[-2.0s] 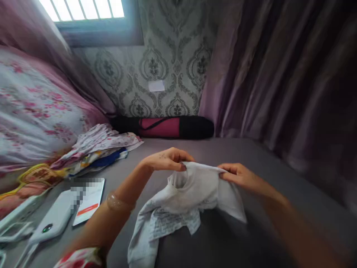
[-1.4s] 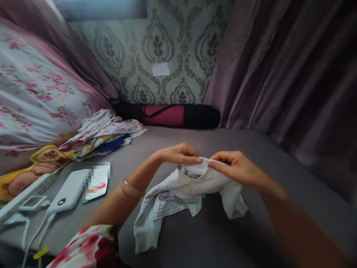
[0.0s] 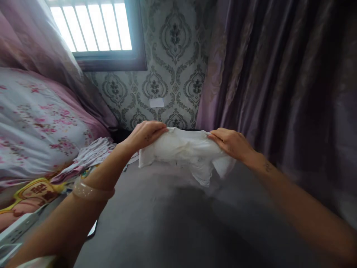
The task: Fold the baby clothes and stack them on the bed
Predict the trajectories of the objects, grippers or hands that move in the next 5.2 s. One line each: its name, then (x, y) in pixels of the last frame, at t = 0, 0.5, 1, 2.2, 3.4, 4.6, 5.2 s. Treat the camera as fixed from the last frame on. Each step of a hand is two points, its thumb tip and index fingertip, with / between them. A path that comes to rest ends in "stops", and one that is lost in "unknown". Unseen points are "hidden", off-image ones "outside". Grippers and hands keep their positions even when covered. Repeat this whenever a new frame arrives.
white baby cardigan with bear print: (187, 150) (188, 169) (188, 169) (188, 155) (186, 228) (185, 199) (183, 199)
left hand: (168, 128)/(167, 129) (173, 132)/(169, 136) (173, 133)/(169, 140) (168, 128)/(167, 134) (161, 161)/(159, 162) (172, 166)/(170, 167) (173, 165)/(171, 166)
right hand: (210, 134)/(209, 135) (209, 132)/(208, 137) (209, 136)/(207, 141) (211, 133)/(208, 139) (208, 163)/(208, 167) (192, 166)/(193, 167) (190, 165)/(191, 166)

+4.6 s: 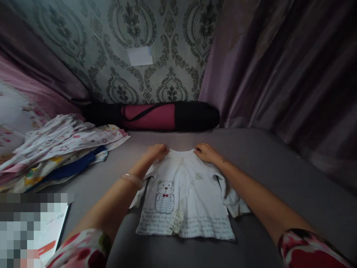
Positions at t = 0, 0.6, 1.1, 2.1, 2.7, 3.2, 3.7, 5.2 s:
white baby cardigan with bear print: (185, 192) (182, 191) (184, 189) (183, 187) (181, 185) (180, 187) (182, 184) (187, 183)
left hand: (168, 151)/(166, 153) (170, 150)/(167, 150) (189, 154)/(192, 152) (220, 174)/(207, 155) (223, 176)/(209, 155) (221, 175)/(207, 156) (220, 173)/(210, 154) (106, 172)/(104, 172)
right hand: (195, 151)/(196, 152) (192, 149)/(193, 150) (236, 179)/(246, 190) (257, 174)/(256, 173) (260, 169)/(257, 169) (230, 174)/(231, 164) (252, 176)/(252, 168) (154, 165)/(159, 154)

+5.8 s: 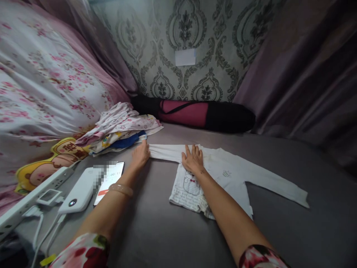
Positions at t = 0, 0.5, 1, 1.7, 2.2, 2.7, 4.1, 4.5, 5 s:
left hand: (148, 146)/(147, 145) (155, 144)/(157, 140) (198, 154)/(198, 148) (184, 158)/(181, 154) (181, 194)/(174, 194) (174, 191)/(169, 186) (186, 173)/(188, 169) (195, 180)/(192, 166) (201, 199)/(206, 193)
right hand: (183, 153)/(187, 145) (186, 150)/(189, 144) (217, 157)/(222, 150) (245, 169)/(240, 165) (249, 216)/(251, 209) (254, 220)/(247, 205) (222, 188)/(225, 175) (219, 188)/(223, 174) (212, 212)/(213, 199)

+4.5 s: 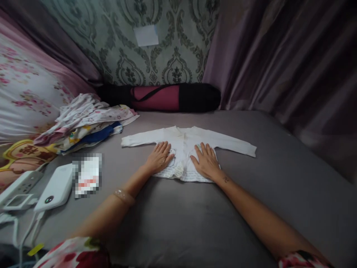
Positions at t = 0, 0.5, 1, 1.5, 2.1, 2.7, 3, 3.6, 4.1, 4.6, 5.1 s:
left hand: (173, 156)/(170, 145) (175, 167)/(179, 161) (178, 172)/(177, 172) (182, 190)/(186, 185) (168, 165)/(177, 158) (171, 156)/(168, 147) (171, 149)/(169, 146) (174, 135)/(174, 134) (177, 133)/(174, 126) (172, 156)/(170, 146) (172, 168)/(171, 155)
right hand: (192, 157)/(196, 146) (186, 175)/(187, 165) (191, 164)/(191, 169) (187, 174)/(186, 177) (180, 184)/(174, 171) (179, 160)/(183, 148) (179, 150)/(182, 148) (186, 134)/(188, 130) (189, 131)/(194, 126) (198, 153)/(200, 143) (196, 170)/(194, 157)

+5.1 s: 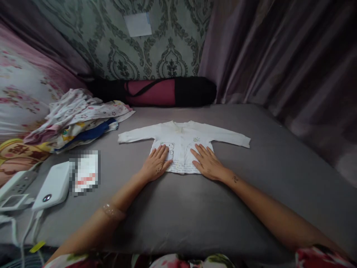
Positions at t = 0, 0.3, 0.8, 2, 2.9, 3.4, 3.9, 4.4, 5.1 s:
left hand: (171, 162)/(169, 150) (151, 153)/(149, 153) (150, 159)/(146, 164) (144, 159)/(143, 164) (166, 154)/(165, 144) (181, 139)/(182, 134) (205, 132)/(208, 128) (212, 138)/(208, 126) (203, 128)/(201, 121)
right hand: (194, 163)/(192, 150) (181, 180)/(177, 163) (160, 140)/(159, 142) (149, 159)/(152, 146) (198, 154)/(200, 143) (240, 134)/(236, 131) (243, 137)/(247, 134) (246, 119)/(249, 120) (212, 109)/(212, 110)

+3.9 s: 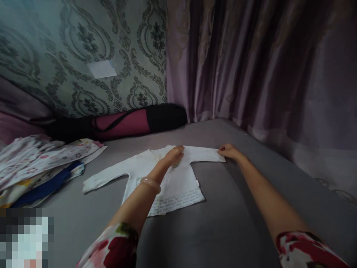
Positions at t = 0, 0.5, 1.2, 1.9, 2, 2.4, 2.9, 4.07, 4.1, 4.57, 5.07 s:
left hand: (182, 154)/(186, 149) (190, 159)/(185, 147) (179, 151)/(176, 144) unknown
right hand: (218, 151)/(220, 149) (214, 136)/(217, 137) (182, 132)/(183, 133) (186, 140)/(184, 139) (180, 145)/(180, 142) (174, 151)/(180, 145) (174, 152)/(180, 145) (189, 133)/(187, 137) (191, 133)/(188, 137) (189, 139)/(185, 143) (190, 138)/(187, 140)

